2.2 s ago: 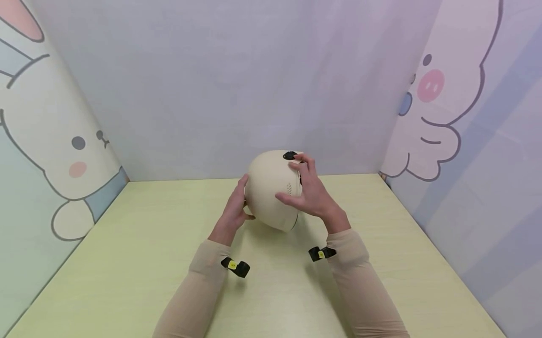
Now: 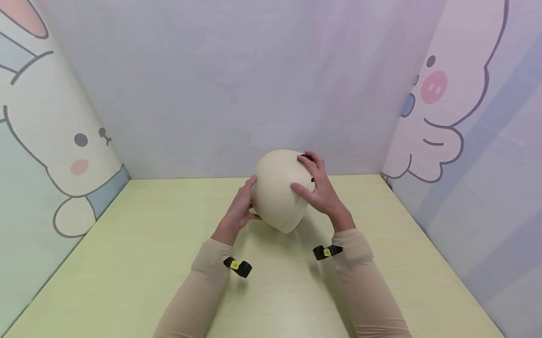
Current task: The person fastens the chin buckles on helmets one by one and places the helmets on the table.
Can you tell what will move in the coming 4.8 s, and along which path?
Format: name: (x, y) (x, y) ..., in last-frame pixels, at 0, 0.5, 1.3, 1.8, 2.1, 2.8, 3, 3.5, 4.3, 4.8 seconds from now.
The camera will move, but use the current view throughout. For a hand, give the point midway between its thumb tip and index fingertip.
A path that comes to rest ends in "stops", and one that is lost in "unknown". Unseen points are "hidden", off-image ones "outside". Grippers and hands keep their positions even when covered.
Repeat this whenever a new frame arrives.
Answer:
right hand: (295, 171) (294, 172) (295, 172) (302, 165) (304, 165) (306, 168) (306, 168) (306, 169) (301, 173) (305, 170)

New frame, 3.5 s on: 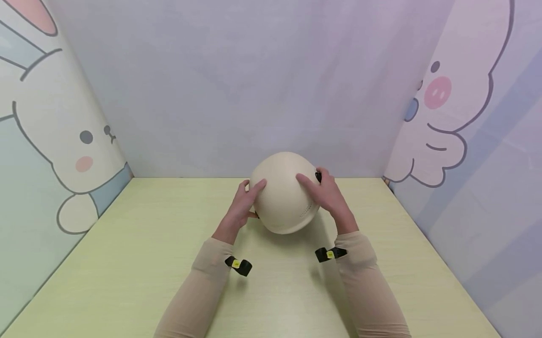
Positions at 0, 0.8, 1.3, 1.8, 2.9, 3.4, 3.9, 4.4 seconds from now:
right hand: (310, 171) (304, 175) (308, 172) (307, 176) (310, 182) stops

